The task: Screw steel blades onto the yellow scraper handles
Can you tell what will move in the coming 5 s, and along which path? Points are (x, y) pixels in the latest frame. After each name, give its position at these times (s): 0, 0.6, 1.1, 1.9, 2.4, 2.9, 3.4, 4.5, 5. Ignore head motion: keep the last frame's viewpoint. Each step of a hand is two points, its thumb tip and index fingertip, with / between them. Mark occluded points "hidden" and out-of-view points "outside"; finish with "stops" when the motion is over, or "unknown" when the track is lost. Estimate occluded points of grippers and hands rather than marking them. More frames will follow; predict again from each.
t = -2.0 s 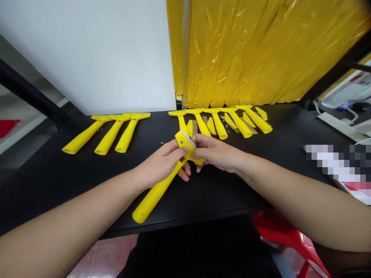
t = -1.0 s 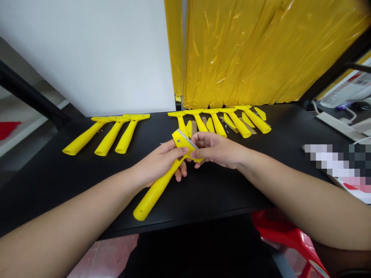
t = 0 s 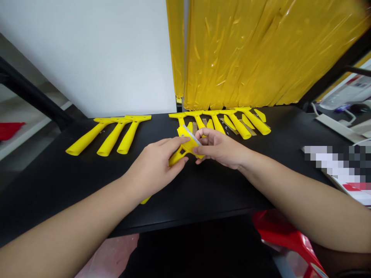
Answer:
yellow scraper with steel blade: (176, 158) (188, 143) (190, 140) (161, 145) (149, 142) (149, 146) (168, 163) (167, 168) (168, 168)
left hand: (186, 158)/(191, 142) (182, 154)/(193, 145) (181, 154)/(194, 146) (174, 138)/(173, 132) (155, 124)/(147, 118) (159, 125)/(151, 118) (184, 143)/(178, 137) (186, 145)/(182, 138) (189, 147)/(182, 140)
right hand: (187, 157)/(197, 142) (188, 157)/(197, 143) (188, 153)/(198, 144) (197, 136)/(201, 135) (175, 139)/(177, 137) (185, 138)/(185, 142) (209, 141)/(211, 140) (203, 152)/(208, 142) (204, 150)/(208, 147)

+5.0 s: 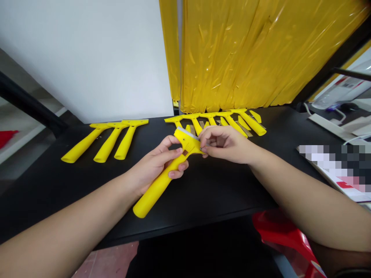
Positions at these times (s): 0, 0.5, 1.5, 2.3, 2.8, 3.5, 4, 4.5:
small screwdriver: hidden hidden (228, 158) (228, 119) (216, 132) (215, 138) stops
left hand: (186, 151)/(179, 144) (187, 151)/(181, 144) (180, 147)/(174, 141) (184, 153)/(179, 147) (185, 153)/(180, 148) (186, 155)/(181, 149) stops
right hand: (201, 154)/(205, 150) (202, 154)/(203, 151) (234, 161)/(233, 161) (231, 113)/(241, 94) (218, 138)/(224, 115) (217, 146)/(220, 126) (226, 135)/(224, 130) (220, 136)/(224, 127)

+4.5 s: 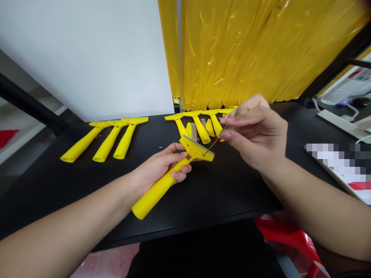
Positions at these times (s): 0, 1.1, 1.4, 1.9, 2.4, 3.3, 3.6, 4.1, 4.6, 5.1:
yellow scraper with steel blade: (169, 177) (166, 171) (163, 157) (162, 159) (128, 137) (142, 149) (165, 162) (173, 178) (176, 181) (174, 178)
small screwdriver: (218, 139) (215, 134) (207, 129) (205, 132) (202, 148) (173, 162) (222, 109) (204, 142) (200, 149) (204, 133)
left hand: (187, 155)/(181, 148) (182, 148)/(175, 142) (172, 139)/(154, 134) (176, 145)/(161, 141) (133, 112)/(120, 115) (153, 127)/(145, 124) (180, 144)/(175, 141) (196, 163)/(193, 161) (196, 166)/(192, 160) (194, 163)/(193, 159)
right hand: (223, 135)/(227, 126) (222, 129)/(230, 128) (210, 133)/(210, 131) (203, 130)/(213, 134) (201, 156)/(198, 158) (179, 158)/(179, 164) (212, 120)/(220, 117) (196, 154)/(195, 154) (192, 159)/(196, 151) (207, 142)/(208, 138)

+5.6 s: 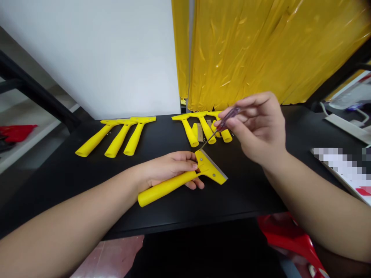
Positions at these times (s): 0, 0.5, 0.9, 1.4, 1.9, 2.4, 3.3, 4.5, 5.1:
yellow scraper with steel blade: (181, 180) (181, 180) (181, 180) (182, 181) (181, 182) (181, 182) (181, 182) (181, 182) (177, 173)
small screwdriver: (220, 127) (211, 140) (210, 143) (209, 146) (208, 146) (210, 146) (208, 147) (210, 158) (210, 142)
left hand: (204, 169)/(205, 166) (203, 169)/(201, 167) (204, 169)/(200, 167) (205, 170)/(200, 168) (205, 170)/(202, 168) (205, 170)/(202, 168) (204, 170)/(204, 168) (205, 170)/(202, 169) (199, 155)/(191, 152)
right hand: (226, 125)/(238, 108) (214, 141)/(221, 127) (211, 151)/(214, 132) (207, 151)/(212, 140) (209, 151)/(214, 140) (207, 156)/(218, 147) (212, 147)/(212, 143) (208, 166)/(208, 164) (213, 143)/(216, 146)

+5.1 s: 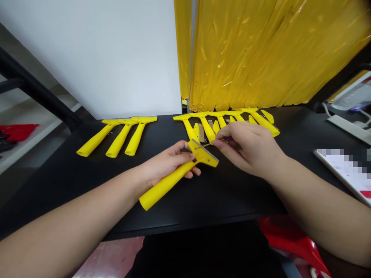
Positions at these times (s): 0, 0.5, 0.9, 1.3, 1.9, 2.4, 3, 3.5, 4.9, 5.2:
yellow scraper with steel blade: (178, 174) hidden hidden (150, 135) (153, 125) (152, 129) (150, 125) (159, 129) (160, 126) (160, 126)
small screwdriver: (213, 143) (205, 138) (207, 136) (208, 133) (209, 132) (208, 136) (207, 136) (205, 140) (211, 139) (228, 132)
yellow scraper handle: (189, 128) (189, 128) (189, 128) (189, 128) (189, 128) (189, 128) (189, 128) (189, 128) (188, 125) (200, 117)
left hand: (201, 155)/(193, 152) (185, 137)/(172, 133) (184, 142)/(171, 130) (153, 128)/(150, 117) (158, 132)/(149, 110) (156, 133)/(157, 130) (155, 128)/(147, 118) (160, 129)/(161, 128) (167, 138)/(162, 131) (177, 133)/(180, 134)
right hand: (216, 144)/(218, 146) (208, 144)/(215, 154) (208, 134)/(219, 148) (210, 138)/(211, 148) (212, 135)/(213, 146) (210, 139)/(213, 148) (210, 140)/(213, 149) (209, 144)/(210, 152) (201, 137)/(196, 132) (213, 129)/(211, 126)

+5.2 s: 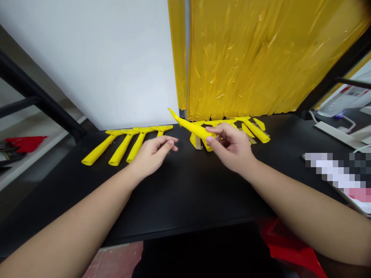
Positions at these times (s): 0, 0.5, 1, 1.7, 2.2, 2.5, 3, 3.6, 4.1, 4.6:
small screwdriver: (220, 140) (212, 174) (220, 174) stops
yellow scraper handle: (193, 128) (168, 155) (169, 160) (167, 159) (165, 158) (165, 158) (165, 159) (168, 162) (168, 161) (165, 159)
steel blade: (198, 143) (198, 143) (198, 143) (192, 152) (191, 159) (187, 162) (189, 161) (189, 161) (187, 162) (190, 161)
yellow clamp plate: (193, 141) (193, 141) (193, 141) (187, 153) (192, 163) (189, 165) (213, 150) (222, 168) (206, 160) (213, 157)
left hand: (175, 142)/(178, 143) (176, 140)/(174, 145) (175, 145)/(176, 147) (173, 143)/(173, 144) (174, 144)/(173, 145) (174, 144)/(172, 144) (180, 147)/(172, 143) (182, 149)/(174, 144) (181, 148)/(174, 142) (176, 145)/(169, 138)
right hand: (207, 138)/(205, 135) (214, 177)/(211, 183) (217, 161)/(210, 159) (195, 165)/(192, 163) (197, 166)/(196, 168) (200, 163)/(198, 166) (212, 143)/(210, 147) (210, 157)/(204, 158) (196, 161)/(192, 160) (198, 161)/(202, 160)

